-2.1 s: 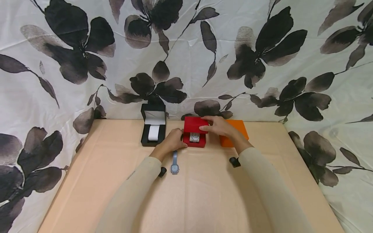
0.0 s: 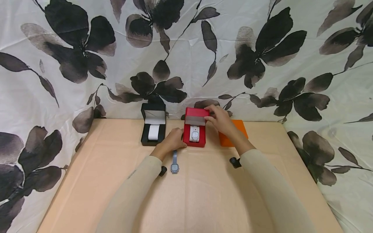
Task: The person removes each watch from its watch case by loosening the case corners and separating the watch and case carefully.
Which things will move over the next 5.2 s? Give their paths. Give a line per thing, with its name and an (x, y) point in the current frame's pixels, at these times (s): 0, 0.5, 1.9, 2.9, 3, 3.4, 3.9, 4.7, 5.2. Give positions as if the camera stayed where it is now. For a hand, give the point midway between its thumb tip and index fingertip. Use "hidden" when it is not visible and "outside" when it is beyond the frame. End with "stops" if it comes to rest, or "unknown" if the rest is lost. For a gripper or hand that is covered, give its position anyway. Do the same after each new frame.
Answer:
left hand: (191, 139) (191, 140) (193, 134) (197, 131) stops
right hand: (209, 114) (210, 109) (211, 115) (209, 130) stops

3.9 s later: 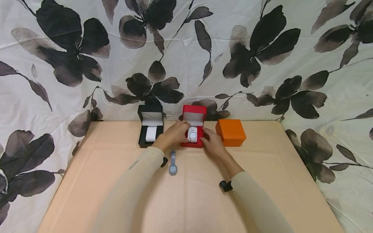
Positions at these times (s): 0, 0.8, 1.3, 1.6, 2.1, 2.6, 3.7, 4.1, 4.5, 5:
white watch cushion: (192, 134) (192, 134) (192, 134) (192, 135) (192, 134) (193, 130) stops
left hand: (194, 134) (194, 135) (195, 135) (194, 134) (195, 133) (196, 130) (199, 126) (197, 127) stops
right hand: (206, 133) (206, 133) (206, 133) (206, 133) (206, 133) (205, 130) (204, 127) (204, 128) (200, 131) (198, 130)

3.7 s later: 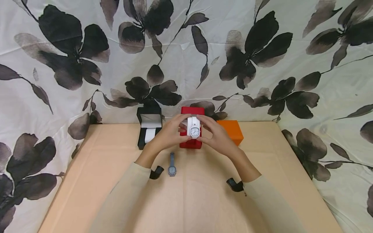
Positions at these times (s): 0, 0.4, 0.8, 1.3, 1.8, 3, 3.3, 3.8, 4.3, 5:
white watch: (194, 129) (193, 130) (192, 132) (193, 132) (194, 133) (193, 133) (193, 133) (194, 136) (196, 139) (197, 137)
white watch cushion: (193, 127) (192, 127) (190, 129) (191, 128) (190, 130) (186, 130) (186, 130) (187, 132) (187, 135) (185, 132)
left hand: (196, 127) (193, 127) (191, 129) (193, 129) (193, 130) (189, 130) (188, 130) (189, 132) (188, 135) (184, 132)
right hand: (201, 128) (201, 129) (197, 132) (194, 130) (195, 132) (193, 133) (193, 133) (194, 135) (196, 137) (199, 134)

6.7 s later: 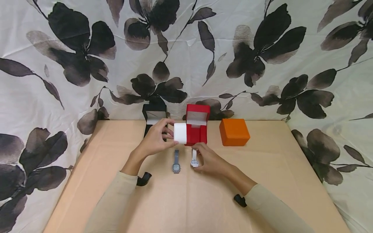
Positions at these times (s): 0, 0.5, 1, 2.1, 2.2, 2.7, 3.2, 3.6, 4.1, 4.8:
white watch cushion: (180, 133) (181, 133) (182, 132) (192, 129) (192, 128) (194, 129) (195, 130) (197, 132) stops
left hand: (181, 134) (182, 134) (182, 133) (193, 128) (194, 128) (197, 127) (198, 129) (200, 131) stops
right hand: (197, 159) (196, 161) (196, 160) (211, 131) stops

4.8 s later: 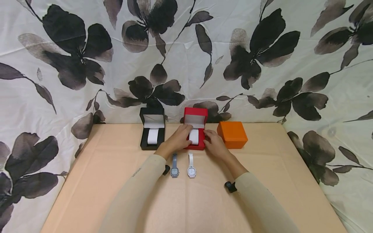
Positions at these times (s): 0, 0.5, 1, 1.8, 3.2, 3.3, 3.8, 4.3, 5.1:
left hand: (197, 135) (197, 135) (200, 135) (217, 137) (230, 145) stops
right hand: (208, 136) (208, 135) (212, 130) (235, 130) (242, 134) (242, 134) (242, 136) (242, 136) (243, 132)

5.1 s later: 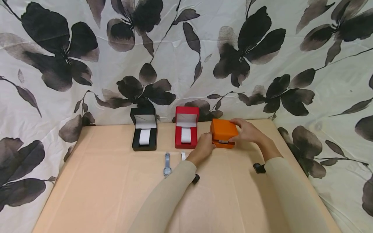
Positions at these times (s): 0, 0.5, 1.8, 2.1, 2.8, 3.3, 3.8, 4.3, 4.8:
orange watch box: (224, 133) (224, 133) (224, 131) (224, 131) (224, 129) (223, 126) stops
right hand: (234, 130) (234, 127) (237, 119) (237, 122) (239, 116) (237, 110) (237, 108) (240, 109) (244, 120)

